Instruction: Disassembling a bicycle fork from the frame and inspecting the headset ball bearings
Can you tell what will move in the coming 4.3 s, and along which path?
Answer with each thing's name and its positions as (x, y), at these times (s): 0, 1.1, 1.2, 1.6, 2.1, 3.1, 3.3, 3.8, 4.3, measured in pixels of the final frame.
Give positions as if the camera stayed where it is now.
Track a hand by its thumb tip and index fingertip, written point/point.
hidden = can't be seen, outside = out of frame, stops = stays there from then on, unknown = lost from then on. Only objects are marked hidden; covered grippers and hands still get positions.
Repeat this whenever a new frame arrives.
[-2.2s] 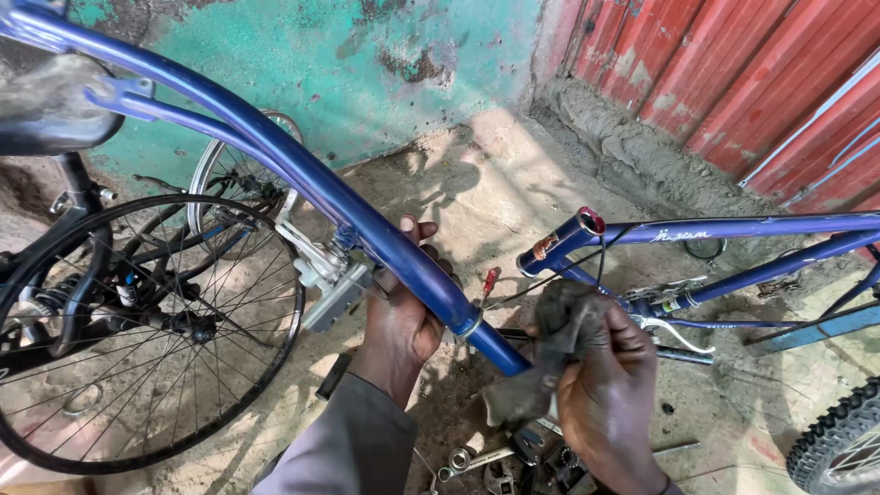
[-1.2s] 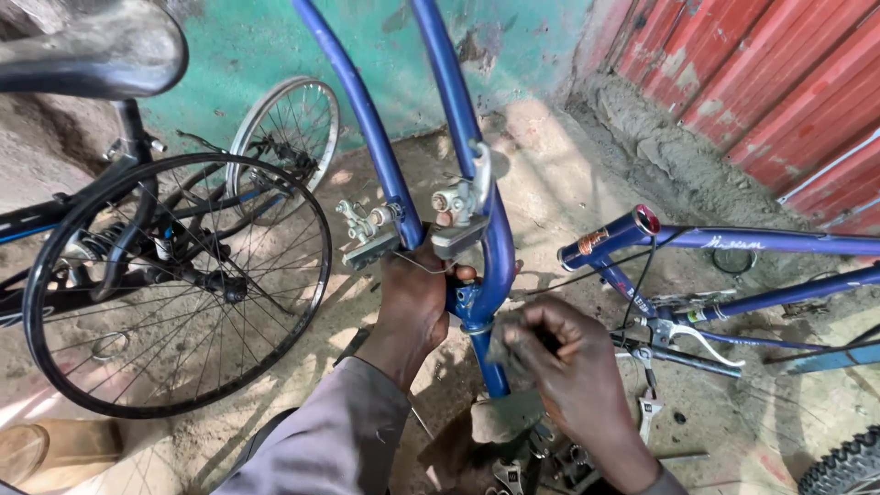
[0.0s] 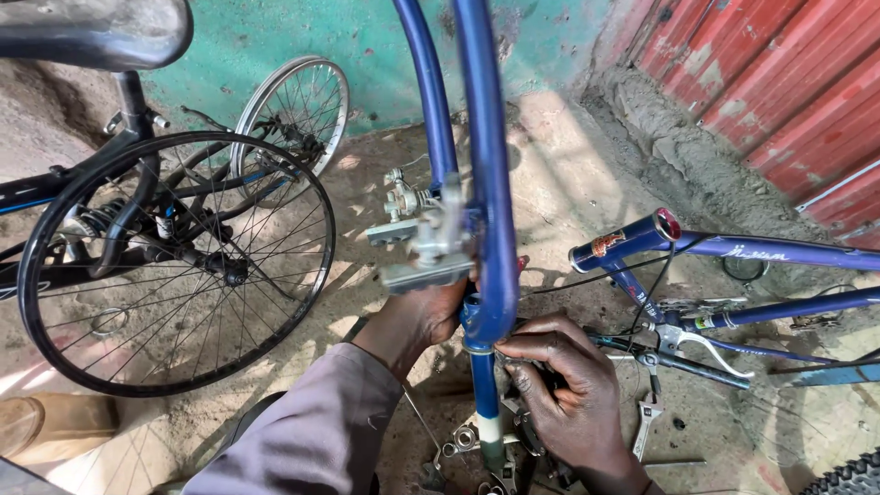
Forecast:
blue bicycle fork: (492, 268) (509, 287) (510, 286) (477, 262) (513, 290) (509, 278) (519, 274) (531, 293) (528, 308)
dirty dark rag: (529, 385) (526, 373) (540, 355) (526, 378) (468, 405) (473, 386) (468, 389) (502, 380) (537, 369)
left hand: (452, 221)/(469, 233) (477, 239)/(501, 216) (458, 280)/(493, 248) (467, 235)/(453, 253) (487, 208)/(480, 222) (486, 265)/(479, 226) (491, 265)/(479, 236) (503, 234)/(485, 229) (494, 238)/(486, 256)
right hand: (506, 356)/(499, 347) (532, 336)/(543, 317) (534, 335)/(536, 332) (504, 339)/(499, 336) (507, 335)/(501, 327) (498, 351)/(481, 350) (499, 358)/(482, 342) (500, 361)/(491, 345) (561, 324)/(550, 306)

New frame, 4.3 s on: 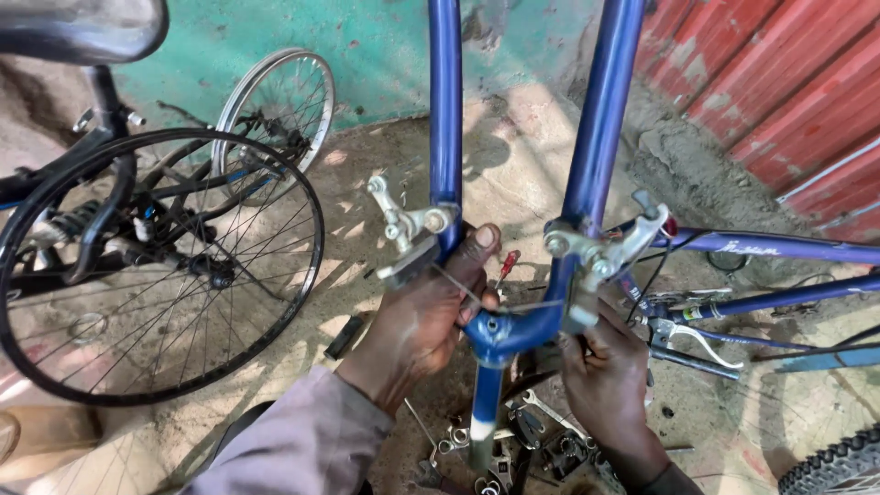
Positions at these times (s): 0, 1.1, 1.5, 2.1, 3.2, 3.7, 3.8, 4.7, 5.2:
blue bicycle fork: (529, 309) (517, 258) (495, 255) (412, 324) (472, 278) (484, 289) (471, 298) (479, 314) (489, 302)
dirty dark rag: (536, 368) (519, 367) (494, 396) (494, 395) (481, 383) (479, 385) (479, 386) (477, 390) (472, 379)
left hand: (494, 238)/(485, 256) (497, 237)/(488, 216) (461, 222)/(499, 225) (416, 174)/(455, 211) (452, 189)/(454, 196) (476, 208)/(481, 213) (481, 212)/(481, 209) (461, 212)/(457, 236) (447, 187)/(457, 227)
right hand: (559, 322)/(549, 305) (555, 329)/(544, 323) (553, 325)/(553, 321) (518, 357)/(513, 334) (495, 352)/(465, 352) (474, 372)/(452, 366) (486, 377)/(466, 373) (480, 356)/(463, 353) (499, 339)/(489, 341)

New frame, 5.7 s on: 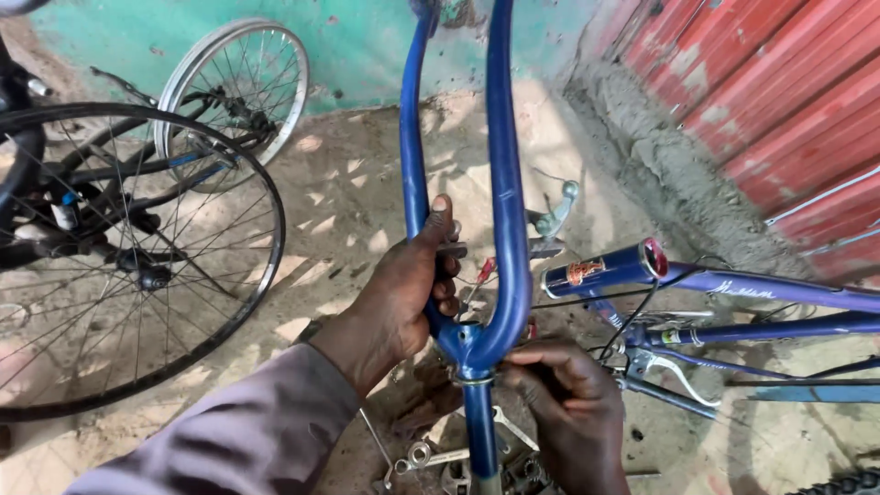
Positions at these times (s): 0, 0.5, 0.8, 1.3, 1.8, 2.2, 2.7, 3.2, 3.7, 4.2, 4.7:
blue bicycle fork: (488, 323) (466, 322) (460, 321) (457, 326) (453, 349) (437, 340) (438, 338) (449, 337) (445, 342) (447, 326) (449, 334)
dirty dark rag: (447, 396) (410, 408) (403, 414) (391, 426) (405, 420) (395, 401) (391, 401) (397, 406) (402, 410) hidden hidden
left hand: (444, 196)/(456, 237) (420, 202)/(413, 246) (427, 219)/(393, 244) (419, 219)/(375, 225) (387, 207)/(380, 255) (378, 206)/(371, 243) (383, 207)/(368, 241) (414, 230)/(384, 211) (390, 215)/(373, 244) (428, 243)/(361, 217) (395, 207)/(386, 229)
right hand: (504, 374)/(514, 360) (474, 375)/(464, 367) (444, 410)/(421, 368) (463, 377)/(428, 383) (494, 363)/(490, 361) (479, 372)/(472, 380) (451, 386)/(442, 378) (436, 397)/(409, 380) (464, 383)/(455, 383) (449, 399)/(410, 380) (465, 372)/(458, 375)

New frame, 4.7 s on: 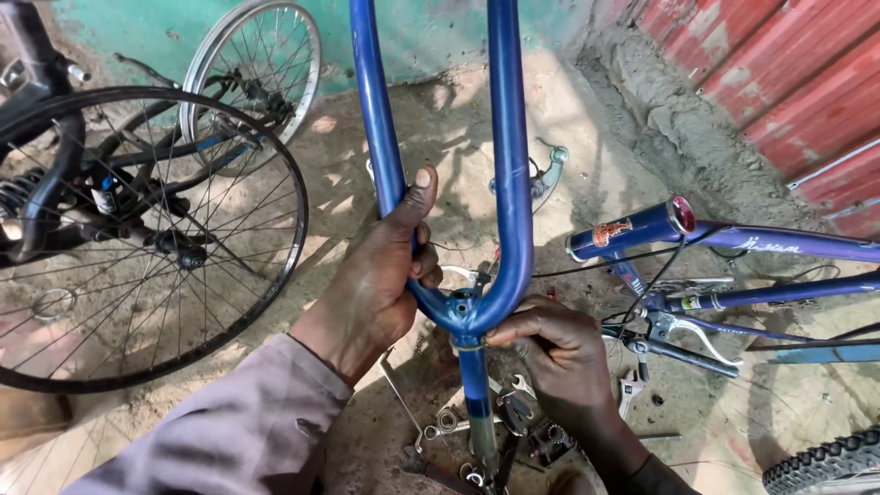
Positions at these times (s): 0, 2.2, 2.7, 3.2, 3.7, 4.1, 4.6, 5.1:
blue bicycle fork: (484, 296) (440, 238) (542, 303) (568, 405) outside (478, 490) (404, 262) (395, 197)
left hand: (429, 174)/(417, 198) (390, 201)/(398, 234) (499, 271)/(551, 290) (500, 354)/(473, 419) (444, 460)/(458, 481) (468, 377)/(481, 388) (381, 224)/(391, 227) (375, 173)/(401, 162)
right hand: (499, 332)/(492, 335) (535, 389)/(539, 300) (752, 325)/(649, 290) (544, 380)/(519, 399) outside outside/(483, 460) (534, 430)/(535, 397) (453, 432)/(461, 430)

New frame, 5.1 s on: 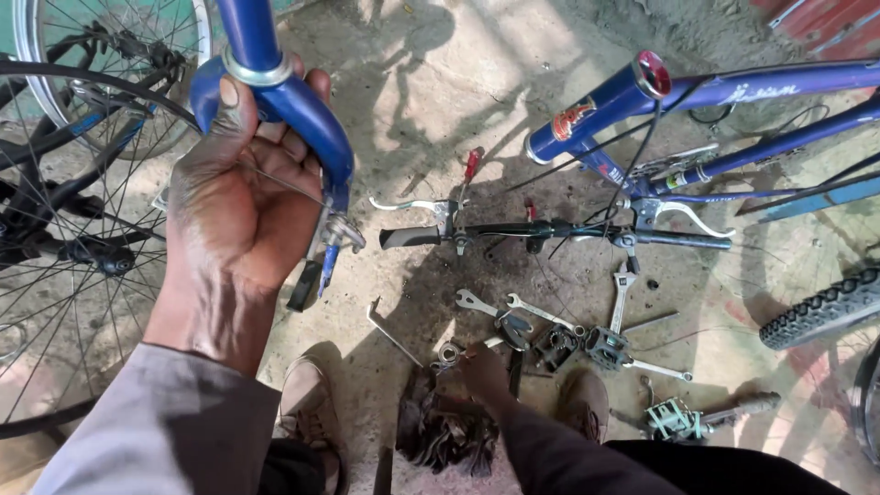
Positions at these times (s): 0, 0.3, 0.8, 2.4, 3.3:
blue bicycle fork: (289, 117) (335, 127) (320, 117) (356, 132) (350, 130)
dirty dark rag: (443, 429) (443, 429) (443, 429) (424, 425) (426, 423)
left hand: (242, 87)/(285, 68) (289, 99)/(321, 84) (288, 87)/(311, 81) (342, 97)/(352, 100) (330, 90)/(345, 94)
right hand: (460, 356)/(467, 353) (439, 355)/(458, 347) (471, 370)/(466, 363) (474, 412)/(475, 410) (433, 464)/(452, 463)

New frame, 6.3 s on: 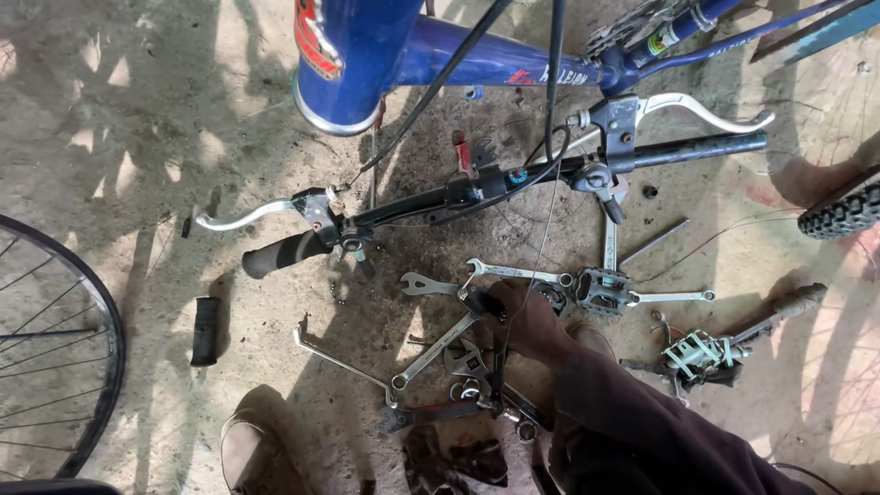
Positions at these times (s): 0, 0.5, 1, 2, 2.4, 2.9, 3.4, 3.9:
blue bicycle fork: hidden hidden hidden (168, 278) (191, 291) (182, 283) (147, 295) (147, 295)
black bicycle pedal: (549, 297) (537, 314) (519, 312) stops
dark folding multi-tool: (484, 302) (491, 266) (495, 256) stops
ball bearing ring: hidden hidden hidden hidden hidden hidden (604, 296) (582, 374)
right hand: (484, 316)/(488, 298) (512, 274)/(515, 265) (587, 259)/(589, 252) (591, 268)/(596, 260) (587, 268)/(584, 260) (580, 284)/(577, 280) (539, 312)/(549, 290) (593, 404)/(626, 317)

